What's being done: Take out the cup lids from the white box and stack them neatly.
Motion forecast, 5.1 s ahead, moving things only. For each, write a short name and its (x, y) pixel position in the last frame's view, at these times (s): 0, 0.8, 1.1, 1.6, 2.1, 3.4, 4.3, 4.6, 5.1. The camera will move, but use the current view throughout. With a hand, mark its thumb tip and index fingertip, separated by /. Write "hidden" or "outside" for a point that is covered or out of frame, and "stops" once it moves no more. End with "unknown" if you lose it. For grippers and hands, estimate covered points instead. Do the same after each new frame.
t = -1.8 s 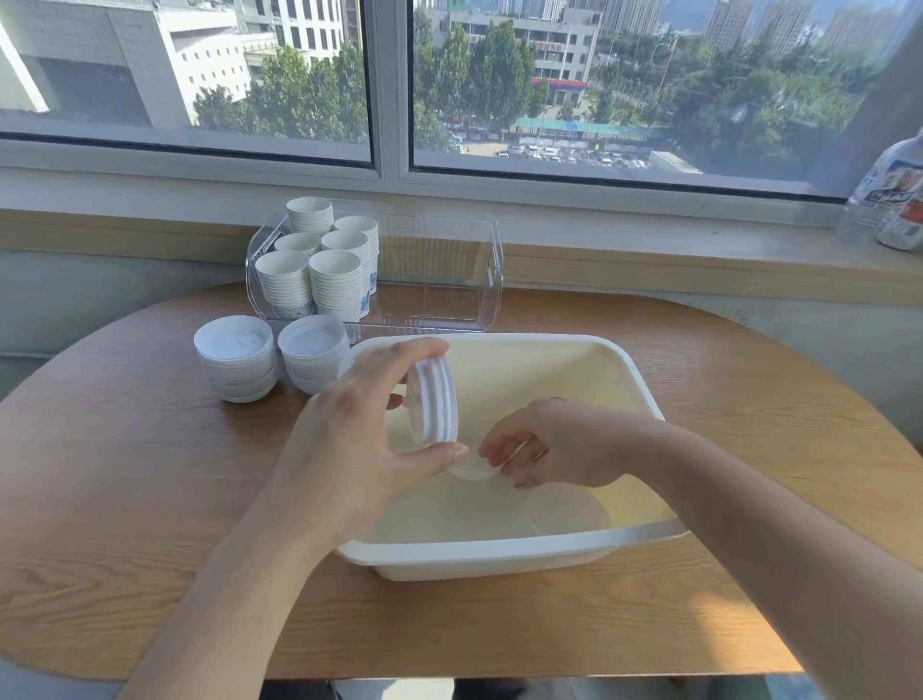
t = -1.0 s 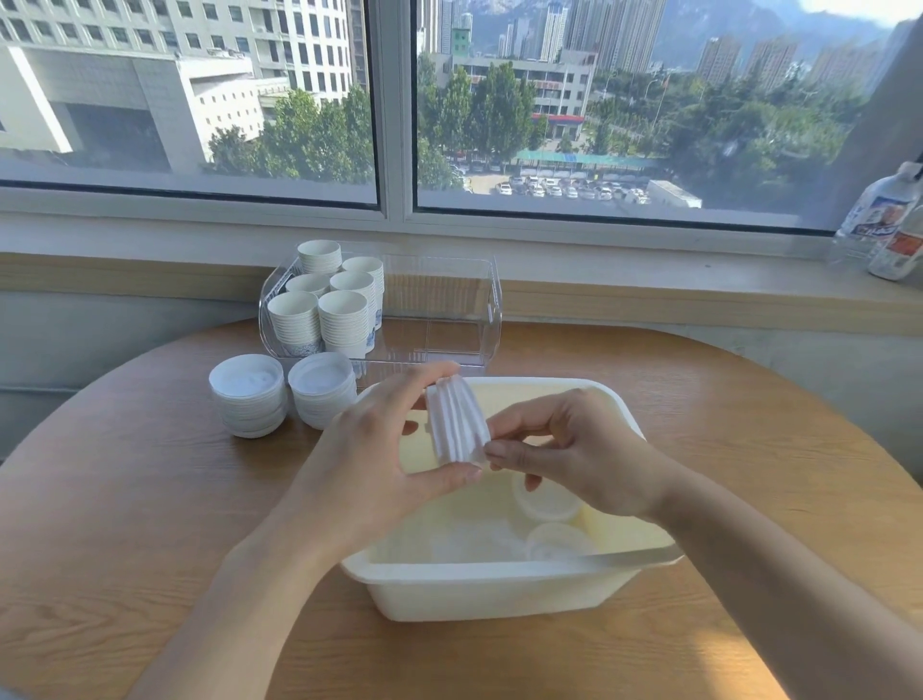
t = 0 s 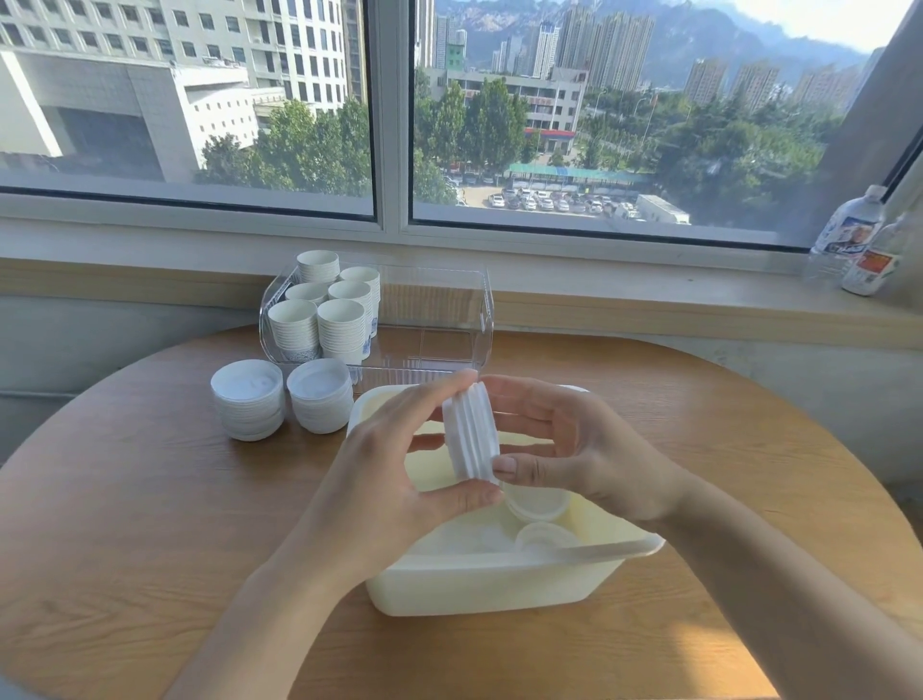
stack of white cup lids: (470, 432) (428, 447) (421, 453) (422, 453) (418, 441) (441, 447) (406, 455) (406, 453) (401, 429)
white plastic cup lid: (537, 501) (537, 501) (518, 489) (490, 490) (454, 404) hidden hidden hidden hidden
white plastic cup lid: hidden hidden hidden hidden (475, 513) (475, 513) (482, 507) (470, 488) (449, 392)
left hand: (501, 496)/(479, 376) (458, 497)/(443, 394) (448, 503)/(434, 401) (449, 502)/(437, 404) (454, 492)/(428, 390) (479, 500)/(461, 390) (439, 497)/(421, 403) (439, 495)/(420, 400) (446, 471)/(410, 380)
right hand: (498, 472)/(474, 393) (525, 515)/(511, 488) (537, 513)/(536, 508) (515, 476)/(513, 482) (493, 424)/(488, 429) (461, 471)/(442, 390) (499, 515)/(492, 516) (487, 466)/(483, 473) (490, 424)/(483, 426)

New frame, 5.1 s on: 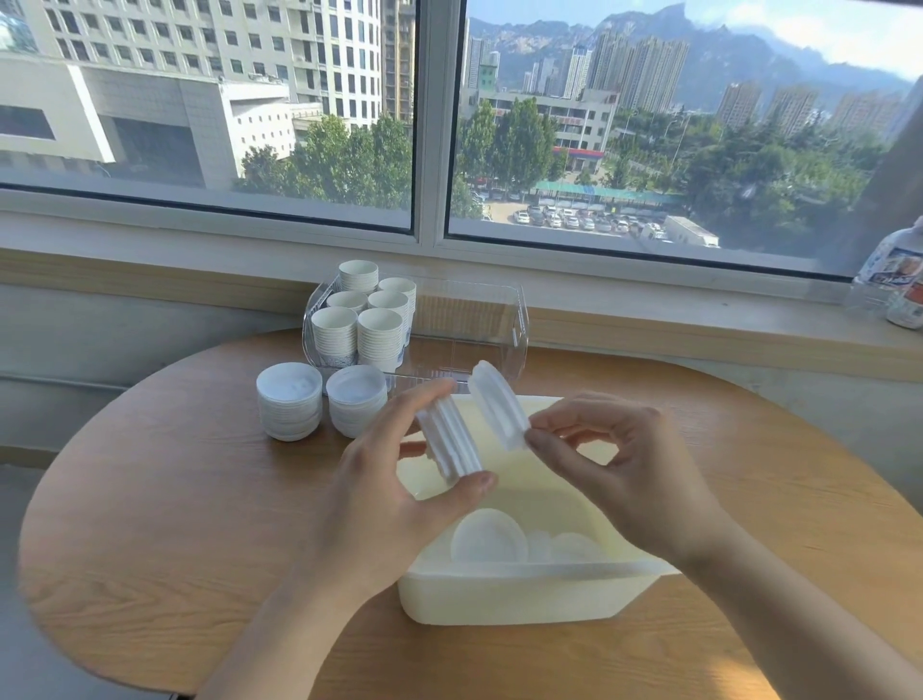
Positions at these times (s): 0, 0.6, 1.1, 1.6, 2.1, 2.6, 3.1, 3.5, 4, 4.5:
stack of white cup lids: (448, 437) (458, 447) (483, 469) (447, 455) (444, 459) (445, 460) (444, 459) (441, 460) (439, 446) (473, 441)
white plastic cup lid: (499, 404) (480, 440) hidden hidden hidden hidden hidden hidden hidden hidden
white plastic cup lid: (489, 540) (489, 540) (489, 540) (489, 540) (489, 540) (488, 510) (491, 511) (489, 503) (482, 414) (505, 433)
left hand: (490, 482)/(459, 390) (497, 497)/(466, 396) (519, 540)/(490, 401) (479, 497)/(465, 400) (467, 503)/(463, 410) (467, 503)/(466, 411) (467, 504)/(463, 410) (466, 503)/(462, 412) (468, 486)/(452, 394) (511, 485)/(477, 385)
right hand: (535, 438)/(529, 440) (515, 459)/(493, 456) (512, 498)/(490, 413) (494, 493)/(481, 434) (528, 531)/(498, 521) (517, 518)/(512, 519) (520, 529)/(515, 531) (502, 500)/(498, 508) (519, 433)/(524, 449) (527, 464)/(514, 471)

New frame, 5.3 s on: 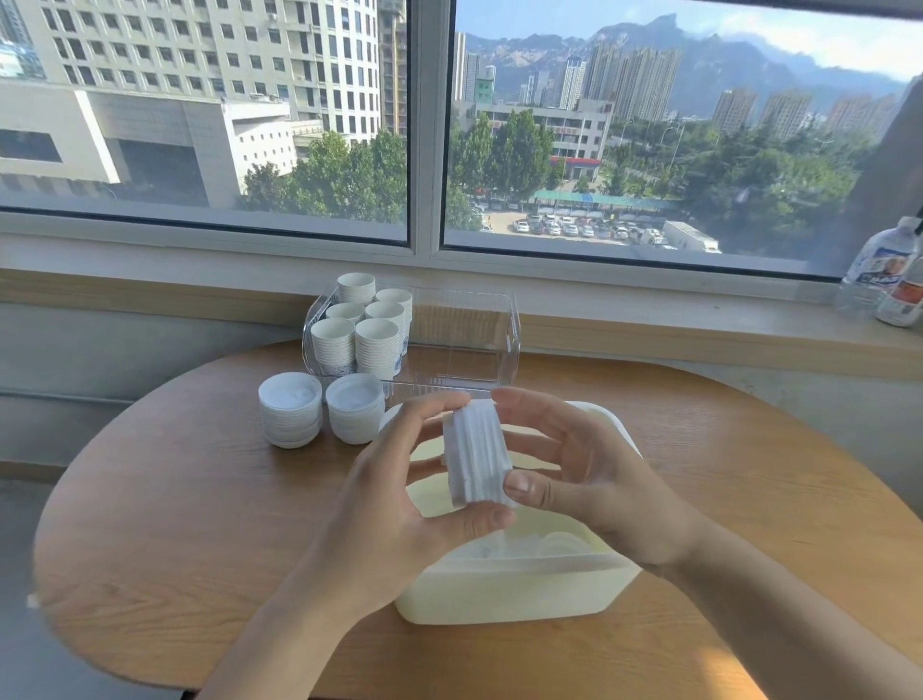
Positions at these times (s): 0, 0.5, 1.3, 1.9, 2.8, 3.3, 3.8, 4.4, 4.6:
stack of white cup lids: (476, 453) (466, 443) (404, 445) (406, 449) (467, 454) (492, 453) (487, 448) (473, 464) (475, 469)
white plastic cup lid: (476, 547) (476, 547) (476, 547) (466, 491) (494, 444) hidden hidden hidden hidden
left hand: (512, 520)/(472, 403) (491, 505)/(471, 380) (424, 483)/(417, 404) (426, 489)/(417, 404) (482, 503)/(473, 408) (513, 503)/(495, 402) (512, 498)/(494, 393) (493, 510)/(509, 432) (491, 517)/(512, 437)
right hand: (506, 486)/(491, 405) (492, 466)/(491, 386) (501, 516)/(479, 515) (497, 493)/(489, 490) (516, 474)/(506, 475) (536, 484)/(513, 398) (534, 495)/(509, 398) (560, 528)/(525, 496) (565, 533)/(524, 513)

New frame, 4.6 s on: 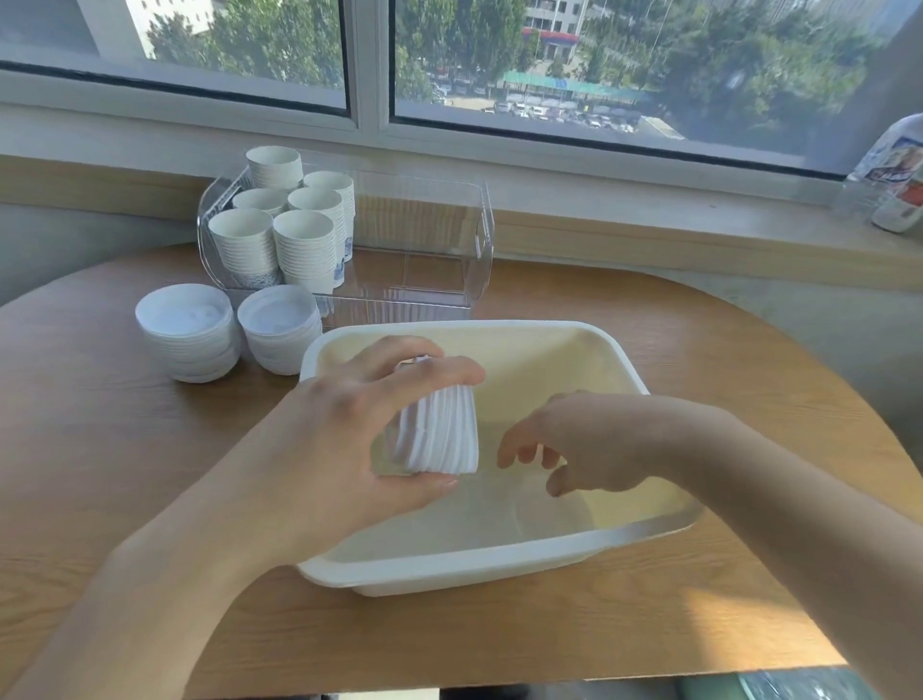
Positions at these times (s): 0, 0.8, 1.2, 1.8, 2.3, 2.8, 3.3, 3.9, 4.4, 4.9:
stack of white cup lids: (436, 426) hidden hidden hidden hidden hidden hidden hidden hidden (337, 472)
white plastic cup lid: (552, 509) (538, 402) (529, 409) hidden hidden hidden hidden hidden hidden hidden
left hand: (457, 490)/(488, 380) (451, 466)/(444, 335) (523, 549)/(486, 340) (511, 592)/(485, 379) (527, 647)/(475, 396) (537, 611)/(492, 326) (539, 600)/(498, 332) (513, 577)/(503, 328) (438, 496)/(395, 320) (338, 451)/(295, 321)
right hand: (545, 480)/(496, 457) (550, 351)/(536, 355) (518, 372)/(498, 371) (539, 576)/(443, 369) (564, 605)/(499, 367) (560, 541)/(514, 352) (574, 535)/(541, 329) (514, 532)/(472, 327) (407, 471)/(395, 299) (399, 499)/(370, 398)

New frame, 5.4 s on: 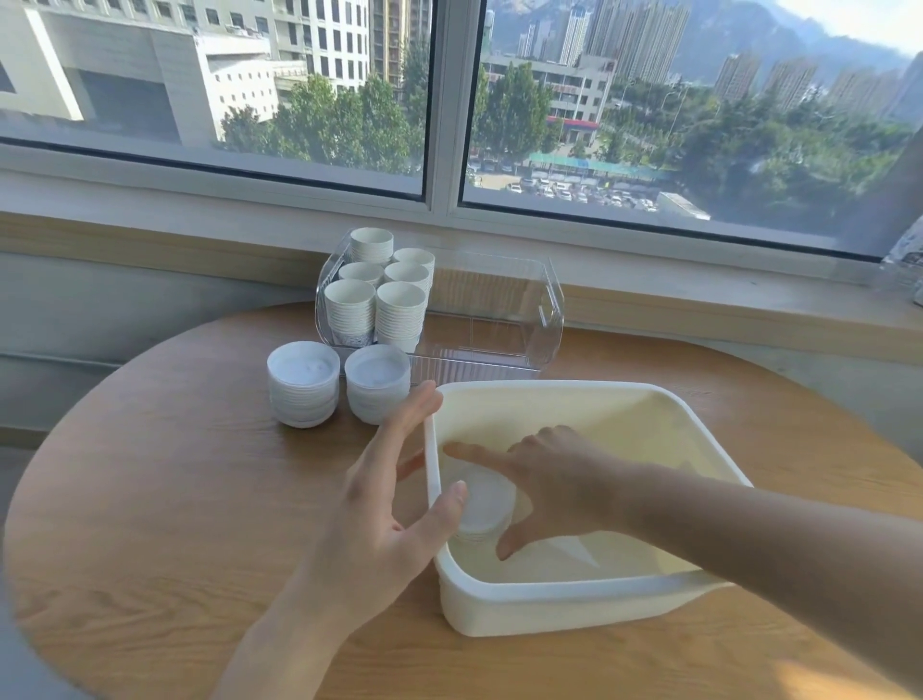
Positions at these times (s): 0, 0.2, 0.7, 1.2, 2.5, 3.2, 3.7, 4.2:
stack of white cup lids: (378, 382) (378, 382) (378, 382) (378, 382) (353, 404) (478, 320) (607, 359) (602, 378)
left hand: (465, 492)/(441, 391) (494, 474)/(473, 388) (386, 424)/(364, 374) (378, 440)/(343, 377) (360, 451)/(316, 368) (485, 355)/(441, 268) (618, 395)/(593, 313) (616, 411)/(600, 319)
right hand: (488, 546)/(445, 428) (511, 458)/(494, 411) (390, 363)/(388, 321) (394, 384)/(423, 362) (374, 431)/(359, 386) (518, 315)/(500, 254) (639, 361)/(638, 270) (581, 450)/(588, 315)

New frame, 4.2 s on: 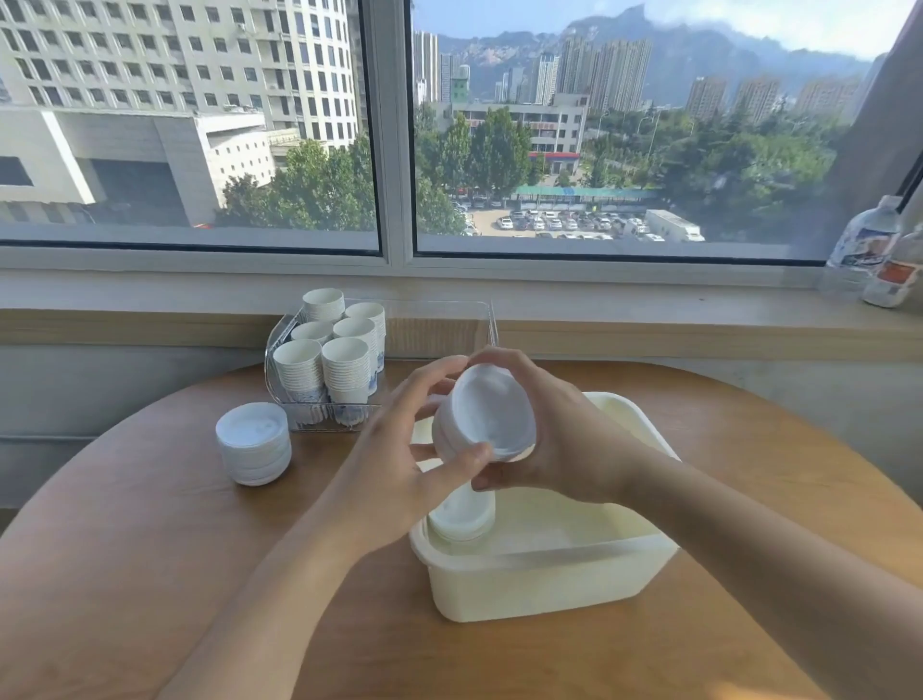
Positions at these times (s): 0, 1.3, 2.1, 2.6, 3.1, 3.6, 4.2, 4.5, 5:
stack of white cup lids: (485, 419) (526, 489) (524, 487) (531, 476) stops
stack of white cup lids: (254, 443) (254, 443) (254, 443) (254, 443) (254, 443) (254, 443) (253, 451) (244, 441) (265, 398)
left hand: (492, 449)/(471, 367) (472, 481)/(477, 447) (475, 479)/(481, 441) (492, 459)/(487, 434) (322, 467)/(305, 423) (250, 430)/(213, 394) (261, 468)/(211, 417) (250, 473)/(191, 408) (266, 456)/(224, 359)
right hand: (470, 487)/(471, 362) (532, 538)/(503, 444) (529, 516)/(507, 440) (530, 483)/(518, 419) (332, 450)/(333, 402) (273, 441)/(282, 410) (266, 431)/(277, 401) (266, 425)/(259, 406) (295, 354)/(257, 369)

